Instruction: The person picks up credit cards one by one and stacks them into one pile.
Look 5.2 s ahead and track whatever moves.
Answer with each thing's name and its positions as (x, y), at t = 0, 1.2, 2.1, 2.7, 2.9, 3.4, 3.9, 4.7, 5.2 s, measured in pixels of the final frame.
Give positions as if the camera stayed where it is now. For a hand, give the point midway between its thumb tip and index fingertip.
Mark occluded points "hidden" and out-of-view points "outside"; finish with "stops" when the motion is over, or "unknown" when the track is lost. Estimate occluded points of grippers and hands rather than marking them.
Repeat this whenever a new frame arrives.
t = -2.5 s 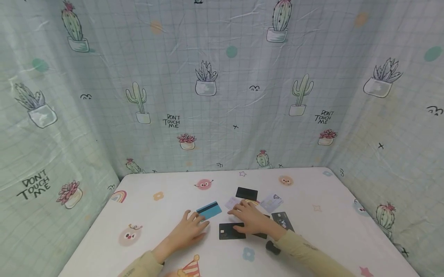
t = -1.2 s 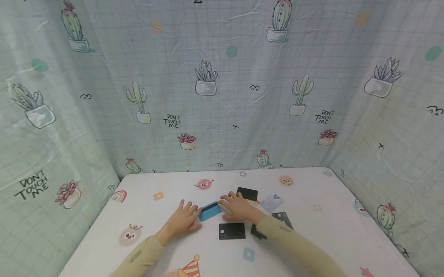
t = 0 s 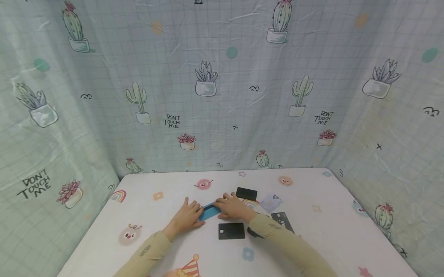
blue card with black stripe: (210, 212) (210, 212) (210, 213) (210, 212) (211, 213) (211, 213) (211, 215) (214, 220) (218, 222)
left hand: (202, 216) (203, 216) (203, 215) (203, 216) (203, 215) (204, 216) (204, 217) (207, 222) (210, 225)
right hand: (213, 211) (211, 213) (212, 212) (212, 213) (213, 213) (215, 213) (214, 215) (217, 220) (220, 223)

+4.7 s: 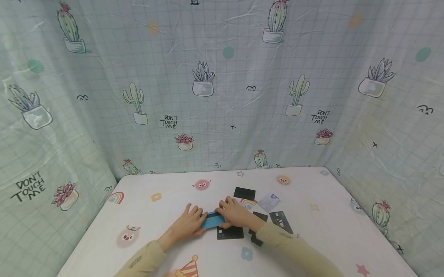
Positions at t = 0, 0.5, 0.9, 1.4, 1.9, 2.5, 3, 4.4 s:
blue card with black stripe: (212, 220) (216, 222) (220, 225) (225, 227) (228, 232) (231, 233) (233, 233) (230, 231)
left hand: (205, 222) (208, 225) (212, 227) (217, 232) (220, 237) (223, 238) (224, 238) (220, 235)
right hand: (215, 220) (219, 222) (223, 225) (228, 227) (232, 232) (237, 235) (240, 235) (237, 231)

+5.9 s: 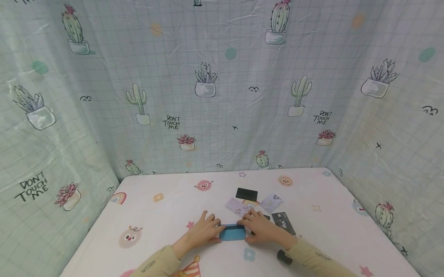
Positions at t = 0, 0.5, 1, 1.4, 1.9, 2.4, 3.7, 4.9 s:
left hand: (223, 235) (222, 235) (222, 235) (222, 235) (221, 234) (221, 227) (221, 211) (228, 208)
right hand: (239, 232) (240, 232) (240, 232) (241, 233) (245, 228) (248, 222) (247, 207) (240, 212)

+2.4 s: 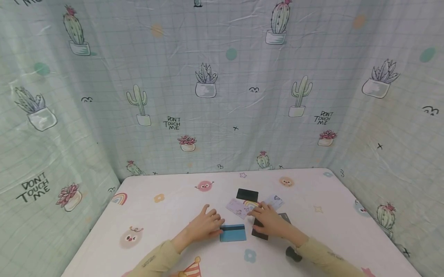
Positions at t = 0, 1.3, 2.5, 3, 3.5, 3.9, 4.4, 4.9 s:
left hand: (222, 228) (222, 211) (229, 209) unknown
right hand: (249, 222) (248, 207) (241, 212) stops

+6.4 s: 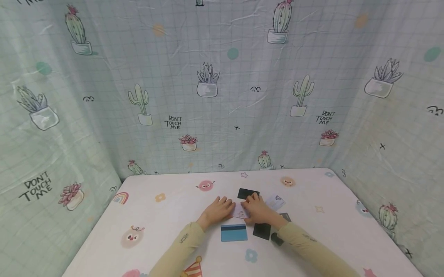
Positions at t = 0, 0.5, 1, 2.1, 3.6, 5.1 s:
lilac patterned card: (239, 209) (239, 210) (239, 211) (237, 219) (234, 229) (234, 233)
left hand: (233, 210) (234, 211) (232, 213) (230, 221) (224, 233) (224, 236)
right hand: (241, 214) (242, 214) (242, 214) (240, 221) (238, 231) (239, 235)

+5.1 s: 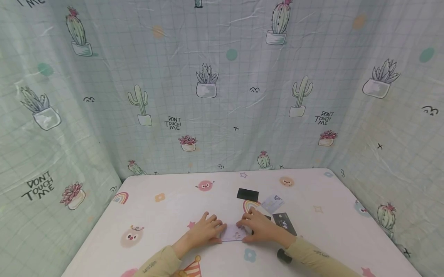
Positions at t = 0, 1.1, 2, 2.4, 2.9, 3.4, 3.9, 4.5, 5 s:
left hand: (223, 235) (223, 234) (223, 235) (223, 235) (225, 225) (230, 214) (235, 206) (240, 196) (240, 196)
right hand: (238, 235) (238, 233) (238, 234) (238, 234) (243, 225) (250, 212) (254, 205) (254, 199) (253, 196)

